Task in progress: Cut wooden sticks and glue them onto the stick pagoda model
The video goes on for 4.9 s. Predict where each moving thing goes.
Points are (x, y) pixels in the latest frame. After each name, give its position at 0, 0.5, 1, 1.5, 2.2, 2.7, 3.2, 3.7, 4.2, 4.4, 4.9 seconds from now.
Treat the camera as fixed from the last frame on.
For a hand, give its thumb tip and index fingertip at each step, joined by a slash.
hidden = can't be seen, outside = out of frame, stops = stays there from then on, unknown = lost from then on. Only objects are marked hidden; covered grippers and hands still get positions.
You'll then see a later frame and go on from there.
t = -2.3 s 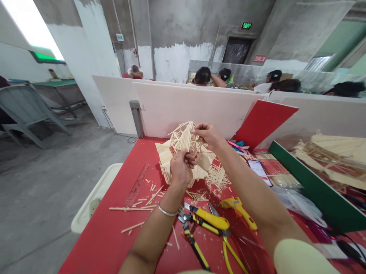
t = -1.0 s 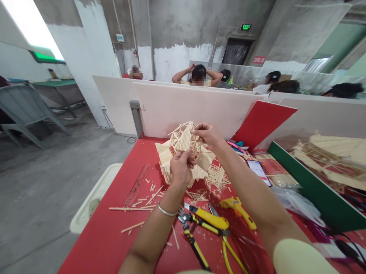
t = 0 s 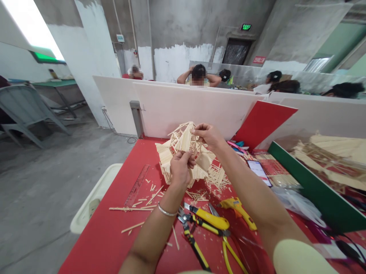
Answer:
left hand: (192, 150)/(189, 155) (192, 150)/(190, 155) (192, 150)/(190, 155) (192, 150)/(190, 155) (192, 150)/(190, 155) (190, 164)/(189, 160) (195, 193)/(194, 194) (195, 206)/(197, 205) (209, 202)/(209, 205) (208, 198)/(210, 196) (155, 196)/(156, 196)
right hand: (191, 130)/(196, 131) (190, 130)/(196, 131) (191, 130)/(196, 131) (190, 131)/(196, 131) (190, 130)/(196, 131) (193, 131)/(199, 130) (236, 190)/(233, 187) (238, 240)/(235, 231) (239, 209)/(233, 205) (231, 183)/(225, 181) (220, 190)/(216, 187)

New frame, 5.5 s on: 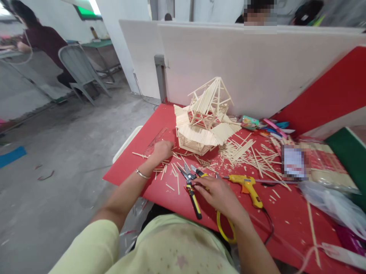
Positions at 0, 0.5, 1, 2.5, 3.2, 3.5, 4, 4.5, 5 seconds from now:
thin wooden stick: (166, 158) (206, 161) (211, 143) (214, 127) (215, 121) (217, 114) (219, 101) (218, 99) (219, 98)
left hand: (171, 150)/(173, 150) (209, 165)/(212, 168) (186, 138)/(184, 147) (216, 121)/(211, 122) (217, 125)/(215, 132) (217, 120)/(214, 123) (214, 117)/(212, 120) (214, 115)/(212, 118) (214, 114)/(212, 117)
right hand: (198, 185)/(192, 184) (213, 166)/(207, 158) (245, 154)/(237, 157) (225, 134)/(220, 135) (218, 120)/(212, 123) (223, 114)/(218, 119) (225, 97)/(227, 98) (218, 91)/(223, 93) (219, 88)/(225, 91)

